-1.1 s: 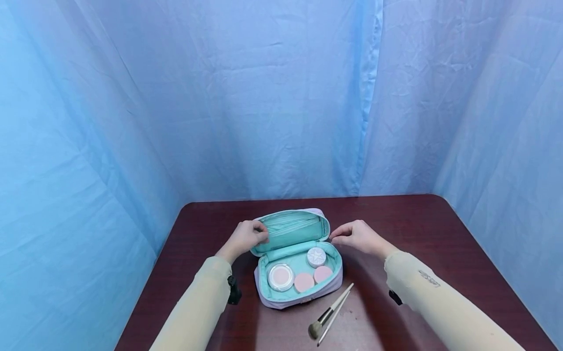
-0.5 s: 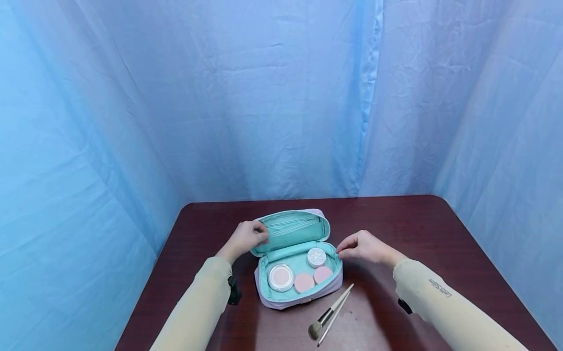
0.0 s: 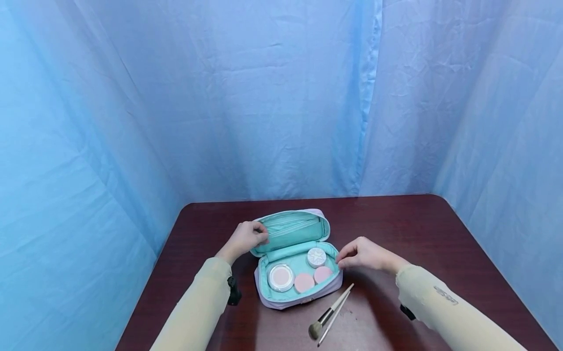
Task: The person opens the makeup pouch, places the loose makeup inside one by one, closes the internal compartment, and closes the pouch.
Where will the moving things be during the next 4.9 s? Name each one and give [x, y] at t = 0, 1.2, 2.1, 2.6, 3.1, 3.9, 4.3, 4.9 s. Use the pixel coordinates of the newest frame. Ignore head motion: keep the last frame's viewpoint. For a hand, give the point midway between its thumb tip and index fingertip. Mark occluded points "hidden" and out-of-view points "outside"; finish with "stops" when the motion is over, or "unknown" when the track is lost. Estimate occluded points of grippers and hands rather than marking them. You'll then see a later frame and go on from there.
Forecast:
right hand: [339, 264] [339, 291] [338, 298] [337, 297] [339, 295] [339, 294] [339, 302] [341, 305]

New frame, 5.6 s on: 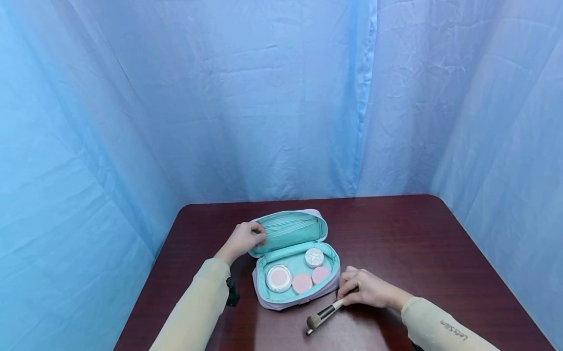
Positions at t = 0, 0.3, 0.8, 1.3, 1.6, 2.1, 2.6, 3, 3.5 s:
large fluffy makeup brush: [332, 308] [332, 304] [331, 282] [333, 265] [332, 257] [328, 245] [320, 240] [314, 237] [311, 234]
right hand: [340, 302] [341, 299] [342, 280] [344, 265] [344, 258] [340, 249] [330, 244] [325, 241] [322, 239]

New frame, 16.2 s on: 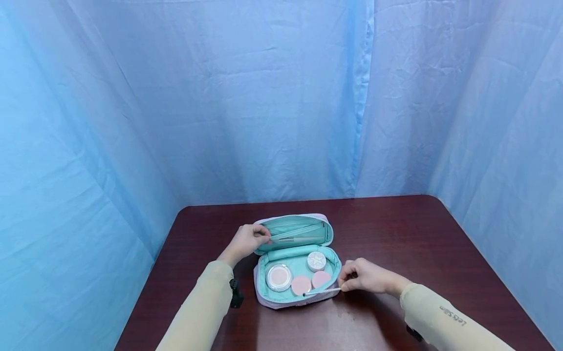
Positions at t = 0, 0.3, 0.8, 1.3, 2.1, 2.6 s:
thin white makeup brush: [332, 290] [332, 279] [331, 258] [324, 242] [317, 231] [314, 228]
right hand: [341, 287] [341, 277] [340, 257] [335, 244] [328, 232] [325, 230]

